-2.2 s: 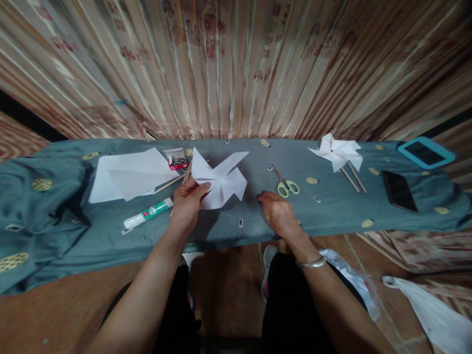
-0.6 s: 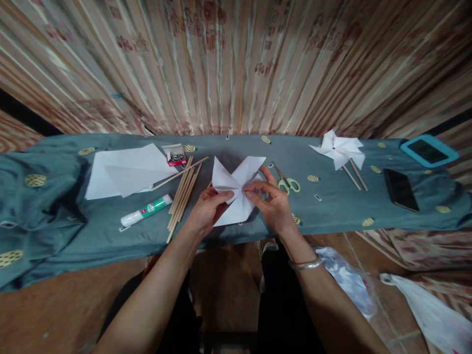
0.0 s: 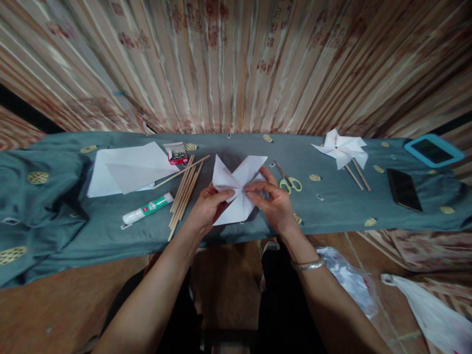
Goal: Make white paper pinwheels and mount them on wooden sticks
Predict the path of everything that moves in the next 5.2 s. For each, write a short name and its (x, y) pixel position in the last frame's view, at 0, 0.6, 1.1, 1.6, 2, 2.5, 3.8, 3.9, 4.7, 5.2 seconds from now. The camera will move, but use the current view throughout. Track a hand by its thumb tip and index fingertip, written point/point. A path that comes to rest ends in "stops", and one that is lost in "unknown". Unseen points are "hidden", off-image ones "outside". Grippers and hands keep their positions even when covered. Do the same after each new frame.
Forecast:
white paper pinwheel: (239, 190) (239, 190) (239, 190) (239, 189) (241, 190) (241, 200) (246, 194) (248, 193) (256, 223) (256, 235)
wooden stick: (182, 171) (182, 171) (182, 171) (182, 171) (182, 171) (182, 171) (181, 171) (182, 171) (221, 221) (220, 231)
small metal thumbtack: (244, 190) (243, 190) (244, 190) (244, 189) (245, 190) (243, 201) (248, 194) (249, 194) hidden hidden
left hand: (239, 193)/(237, 187) (239, 193)/(238, 187) (241, 194)/(237, 188) (242, 196)/(237, 190) (241, 196)/(237, 191) (241, 203)/(238, 199) (191, 168)/(197, 167) (190, 168)/(196, 167) (236, 213)/(231, 217) (230, 224)/(225, 232)
right hand: (246, 192)/(246, 193) (246, 192)/(245, 193) (246, 192)/(246, 192) (247, 191)/(250, 187) (247, 192)/(262, 169) (245, 204)/(246, 199) (249, 195)/(250, 189) (250, 195)/(251, 189) (267, 225)/(257, 221) (268, 228)/(255, 218)

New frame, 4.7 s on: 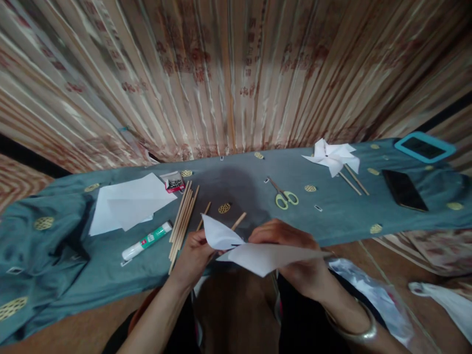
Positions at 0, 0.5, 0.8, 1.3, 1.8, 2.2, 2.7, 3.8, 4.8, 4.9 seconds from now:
white paper pinwheel: (249, 252) (247, 267) (249, 270) (249, 265) (250, 265) (250, 265) (247, 249) (239, 248) stops
wooden stick: (215, 253) (216, 262) (217, 262) (246, 236) (246, 237) (248, 237) (219, 266) hidden (220, 304) (220, 303)
left hand: (231, 240)/(227, 245) (227, 252)/(223, 262) (228, 252)/(230, 255) (228, 252)/(231, 255) (230, 252)/(231, 256) (231, 254)/(222, 269) (228, 253)/(221, 269) (232, 257)/(228, 273) (236, 271)/(235, 282) (237, 272)/(235, 282)
right hand: (260, 253)/(250, 249) (259, 258)/(245, 249) (256, 259)/(248, 248) (257, 255)/(250, 246) (257, 258)/(252, 246) (259, 257)/(253, 245) (255, 241)/(252, 238) (248, 243)/(246, 233) (241, 253)/(242, 245) (240, 251)/(242, 244)

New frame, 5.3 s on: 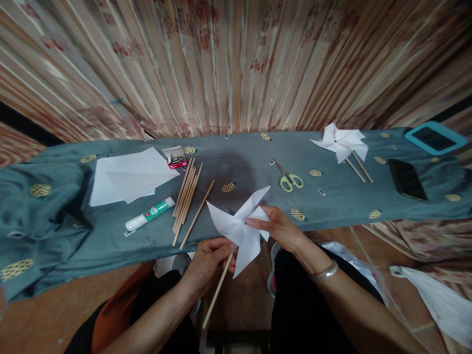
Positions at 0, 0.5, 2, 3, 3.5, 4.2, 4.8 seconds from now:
wooden stick: (224, 271) (225, 271) (225, 268) (224, 266) (226, 268) (229, 244) (229, 238)
left hand: (241, 244)/(238, 253) (241, 245)/(239, 252) (241, 243)/(237, 258) (241, 243)/(236, 250) (242, 241)/(238, 253) (237, 240)/(229, 259) (232, 238)/(226, 256)

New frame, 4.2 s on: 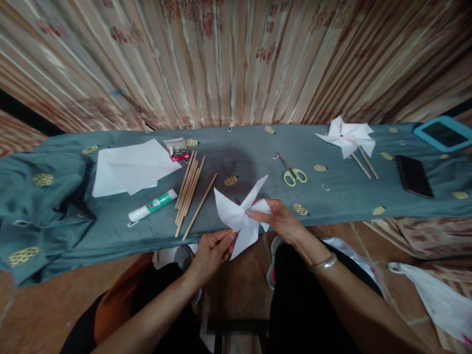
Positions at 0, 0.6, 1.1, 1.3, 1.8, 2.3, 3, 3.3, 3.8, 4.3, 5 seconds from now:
white paper pinwheel: (243, 213) (243, 211) (244, 210) (245, 210) (246, 209) (256, 209) (250, 202) (251, 202) (245, 204) stops
wooden stick: (232, 236) (231, 230) (231, 229) (231, 230) (234, 229) hidden hidden hidden (234, 233) (231, 234) (228, 251)
left hand: (239, 233)/(231, 251) (234, 230)/(228, 248) (235, 228)/(230, 245) (235, 227)/(230, 245) (240, 229)/(236, 243) (247, 230)/(242, 246) (248, 225)/(244, 237) (245, 225)/(243, 244) (241, 230)/(236, 251) (239, 230)/(235, 249) (240, 231)/(239, 251)
right hand: (246, 214)/(249, 213) (245, 210)/(247, 210) (246, 209)/(248, 207) (246, 208)/(248, 207) (248, 210)/(249, 205) (261, 214)/(260, 207) (253, 201)/(253, 199) (252, 200)/(252, 200) (246, 202)/(248, 203) (244, 201)/(246, 203) (242, 205)/(247, 206)

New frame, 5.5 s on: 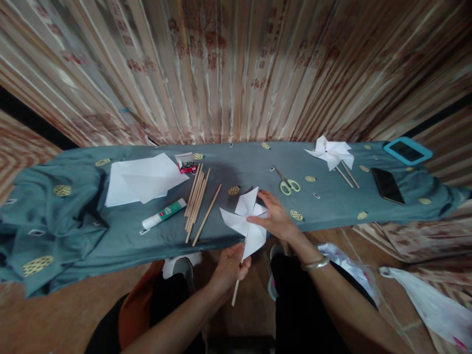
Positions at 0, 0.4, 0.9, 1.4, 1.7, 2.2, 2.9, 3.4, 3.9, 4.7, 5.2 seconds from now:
left hand: (251, 242)/(249, 258) (257, 243)/(253, 254) (258, 244)/(256, 253) (257, 240)/(258, 253) (256, 239)/(255, 252) (257, 240)/(256, 251) (258, 240)/(255, 253) stops
right hand: (247, 218)/(254, 193) (249, 219)/(261, 188) (250, 220)/(260, 188) (250, 221)/(256, 184) stops

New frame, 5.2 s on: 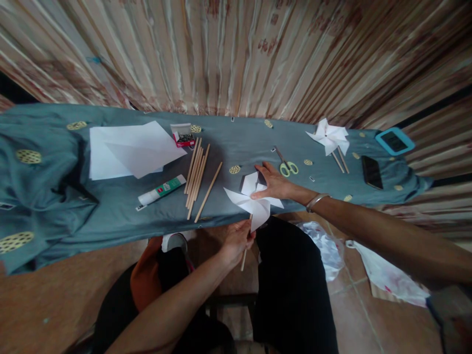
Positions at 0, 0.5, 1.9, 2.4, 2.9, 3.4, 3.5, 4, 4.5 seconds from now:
white paper pinwheel: (251, 198) (251, 196) (251, 198) (251, 197) (251, 197) (251, 197) (251, 196) (253, 193) (246, 156)
wooden stick: (247, 236) (246, 234) (246, 236) (248, 235) (248, 235) (249, 235) (248, 235) (245, 230) (238, 196)
small metal thumbtack: hidden hidden hidden hidden hidden hidden hidden (254, 191) (247, 155)
left hand: (258, 216)/(255, 231) (258, 216)/(253, 229) (259, 216)/(255, 227) (259, 215)/(255, 228) (259, 215)/(256, 228) (259, 215)/(255, 230) (259, 215)/(255, 229) (258, 213)/(254, 223) (249, 183)/(247, 186)
right hand: (251, 198)/(254, 166) (253, 198)/(256, 166) (252, 199)/(254, 165) (252, 199)/(254, 166) (252, 200)/(256, 166) (252, 199)/(253, 166) (252, 199)/(254, 166) (255, 177)/(258, 157) (274, 171)/(270, 164)

